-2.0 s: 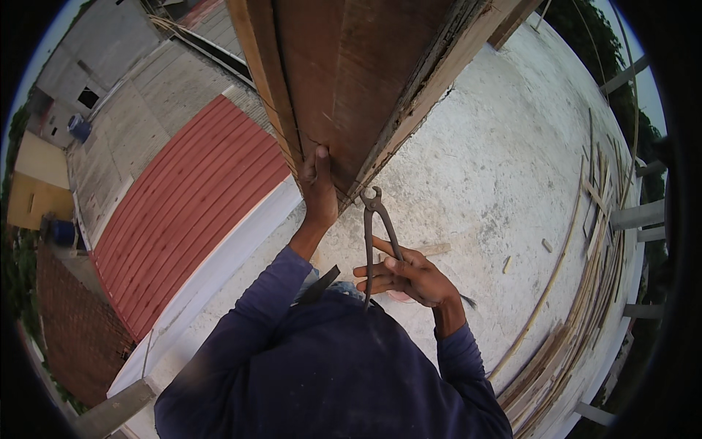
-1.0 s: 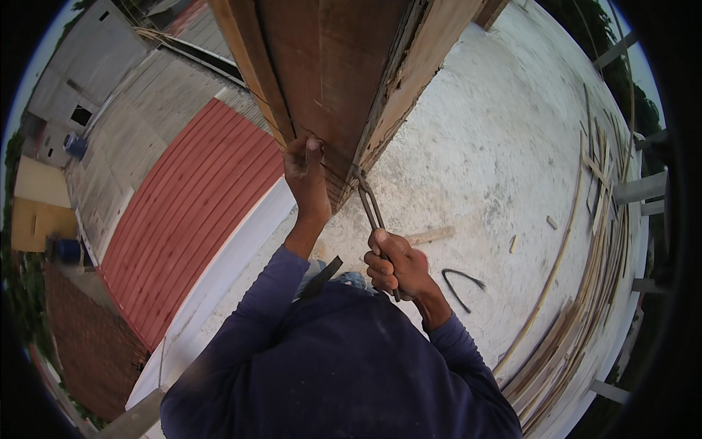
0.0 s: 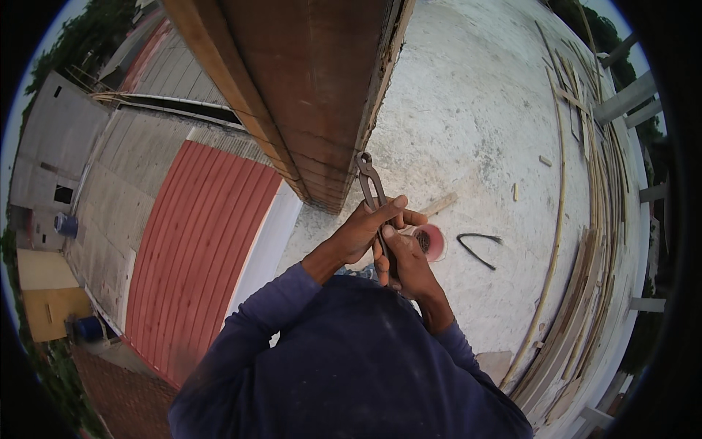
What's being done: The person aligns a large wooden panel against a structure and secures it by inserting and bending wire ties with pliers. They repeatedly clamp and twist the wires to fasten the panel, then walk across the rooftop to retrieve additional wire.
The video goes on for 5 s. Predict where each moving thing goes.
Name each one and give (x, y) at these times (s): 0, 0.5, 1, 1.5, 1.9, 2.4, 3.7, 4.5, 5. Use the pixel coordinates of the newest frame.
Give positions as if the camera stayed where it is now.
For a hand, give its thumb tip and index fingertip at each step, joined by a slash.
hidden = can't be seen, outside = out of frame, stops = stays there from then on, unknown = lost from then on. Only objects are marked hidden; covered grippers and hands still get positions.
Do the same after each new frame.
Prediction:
dark steel pincer pliers: (375, 202) (375, 199) (370, 201) (380, 203) (381, 201) (373, 201) (389, 209) (386, 203) (389, 201)
left hand: (397, 196)/(396, 230) (398, 201)/(387, 218) (380, 202)/(401, 219) (390, 222)/(414, 210) (396, 188)/(412, 206) (400, 194)/(398, 207) (306, 162)/(349, 163) (338, 175)/(350, 177) (396, 203)/(395, 192)
right hand: (390, 229)/(377, 256) (382, 240)/(378, 257) (378, 228)/(373, 261) (395, 219)/(376, 232) (397, 213)/(391, 239) (380, 243)/(388, 228) (397, 238)/(385, 221) (399, 228)/(391, 212) (406, 227)/(394, 222)

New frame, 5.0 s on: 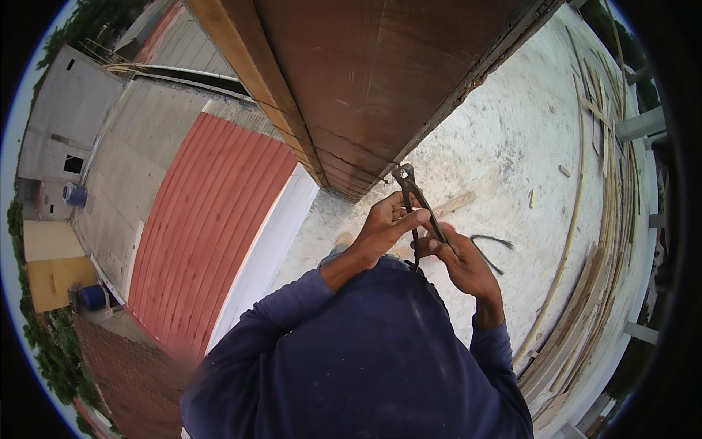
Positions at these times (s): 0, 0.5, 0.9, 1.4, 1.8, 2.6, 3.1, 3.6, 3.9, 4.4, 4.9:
dark steel pincer pliers: (417, 209) (427, 207) (423, 214) (410, 216) (405, 204) (406, 210) (383, 205) (387, 214) (395, 214) stops
thin dark tie wire: (394, 164) (394, 164) (394, 163) (390, 161) (389, 160) (390, 162) (377, 164) (388, 164) (394, 163) stops
left hand: (425, 214)/(423, 199) (435, 217)/(435, 197) (430, 215)/(443, 201) (432, 202)/(428, 227) (429, 199)/(421, 219) (430, 203)/(413, 222) (416, 211)/(406, 215) (400, 213)/(410, 225) (398, 219)/(411, 218) (403, 228)/(413, 208) (412, 229)/(419, 200)
right hand: (433, 239)/(419, 231) (441, 237)/(433, 238) (430, 235)/(425, 250) (430, 230)/(411, 255) (414, 243)/(416, 253) (405, 247)/(405, 239) (375, 230)/(374, 225) (383, 240)/(376, 270) (392, 244)/(372, 261) (397, 248)/(382, 230) (399, 242)/(385, 228)

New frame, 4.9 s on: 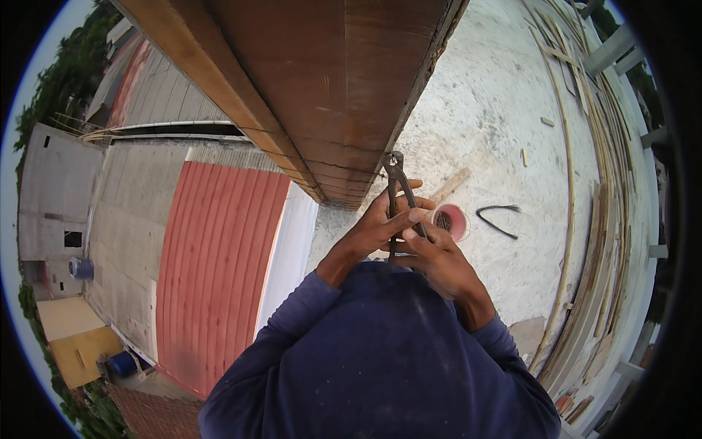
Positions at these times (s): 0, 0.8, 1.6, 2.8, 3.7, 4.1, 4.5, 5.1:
dark steel pincer pliers: (403, 201) (406, 201) (423, 185) (404, 194) (368, 199) (375, 203) (394, 205) (410, 196)
thin dark tie wire: (386, 155) (385, 150) (384, 151) (379, 152) (353, 164) (368, 154) (379, 153) (384, 153)
left hand: (419, 212)/(418, 185) (418, 214)/(427, 207) (427, 156)/(432, 189) (420, 188)/(420, 192) (303, 143)/(309, 136) (306, 138)/(312, 138) (315, 138)/(321, 140) (325, 138)/(334, 140)
right hand: (410, 229)/(393, 220) (408, 219)/(400, 236) (438, 225)/(445, 209) (412, 220)/(417, 226) (365, 206)/(367, 212) (381, 220)/(377, 251) (396, 242)/(395, 253) (418, 229)/(415, 221)

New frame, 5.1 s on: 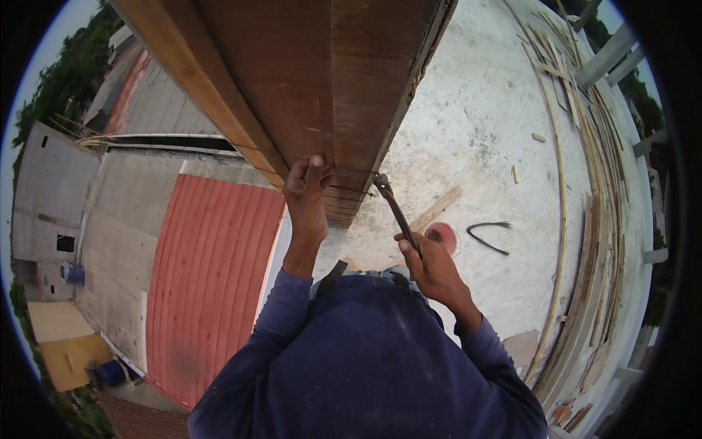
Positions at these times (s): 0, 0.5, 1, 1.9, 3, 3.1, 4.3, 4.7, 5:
dark steel pincer pliers: (398, 215) (415, 222) (421, 224) (398, 223) (419, 209) (420, 208) (384, 217) (383, 221) (390, 222)
left hand: (316, 159)/(325, 161) (328, 188)/(331, 189) (409, 233)/(419, 231) (389, 211)/(406, 228) (440, 195)/(454, 217) (440, 192)/(457, 213) (408, 215)/(404, 233) (398, 217)/(407, 236) (413, 214)/(420, 238)
right hand: (405, 247)/(403, 240) (421, 258)/(411, 246) (431, 271)/(411, 250) (409, 255)/(390, 243) (429, 251)/(440, 225) (433, 246)/(443, 224) (380, 238)/(374, 244) (389, 245)/(386, 267) (400, 253)/(395, 266)

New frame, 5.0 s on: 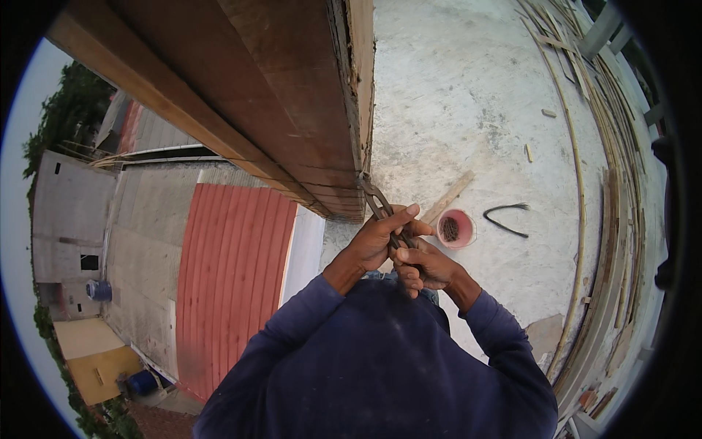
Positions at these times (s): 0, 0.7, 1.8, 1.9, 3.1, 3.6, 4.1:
dark steel pincer pliers: (386, 216) (375, 210) (365, 214) (367, 220) (404, 211) (401, 207) (405, 202)
thin dark tie wire: (359, 173) (341, 188) (328, 199) (333, 194) (360, 175) stops
left hand: (409, 207)/(419, 230) (403, 199)/(402, 218) (396, 200)/(395, 217) (396, 211)/(394, 228) (413, 227)/(429, 203) (397, 211)/(431, 202) (402, 169)/(410, 203)
right hand: (397, 247)/(395, 260) (392, 238)/(394, 225) (381, 238)/(382, 226) (379, 243)/(379, 235) (423, 220)/(404, 217) (418, 226)/(411, 233) (431, 246)/(436, 222)

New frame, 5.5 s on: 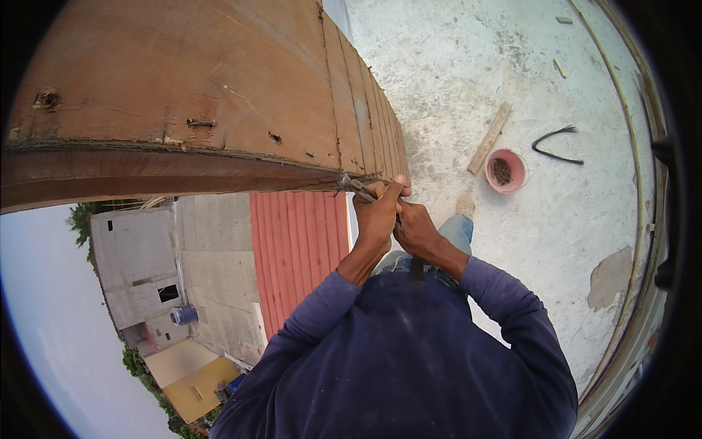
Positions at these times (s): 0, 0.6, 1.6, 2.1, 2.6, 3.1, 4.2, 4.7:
dark steel pincer pliers: (374, 200) (379, 204) (406, 182) (428, 171) (425, 170) (429, 170) (412, 179) (401, 188)
thin dark tie wire: (342, 176) (344, 173) (361, 157) (388, 142) (388, 141) (401, 139) (376, 162) (368, 155)
left hand: (402, 181)/(387, 205) (402, 200)/(408, 212) (432, 170)/(440, 184) (236, 200)/(240, 184) (238, 168)/(239, 160) (235, 174)/(236, 163) (220, 189)/(233, 176) (217, 184)/(232, 175)
right hand: (386, 220)/(387, 201) (391, 230)/(400, 237) (438, 213)/(451, 209) (435, 197)/(447, 200) (426, 199)/(446, 218) (422, 190)/(437, 203) (407, 189)/(424, 190) (400, 209)/(418, 226)

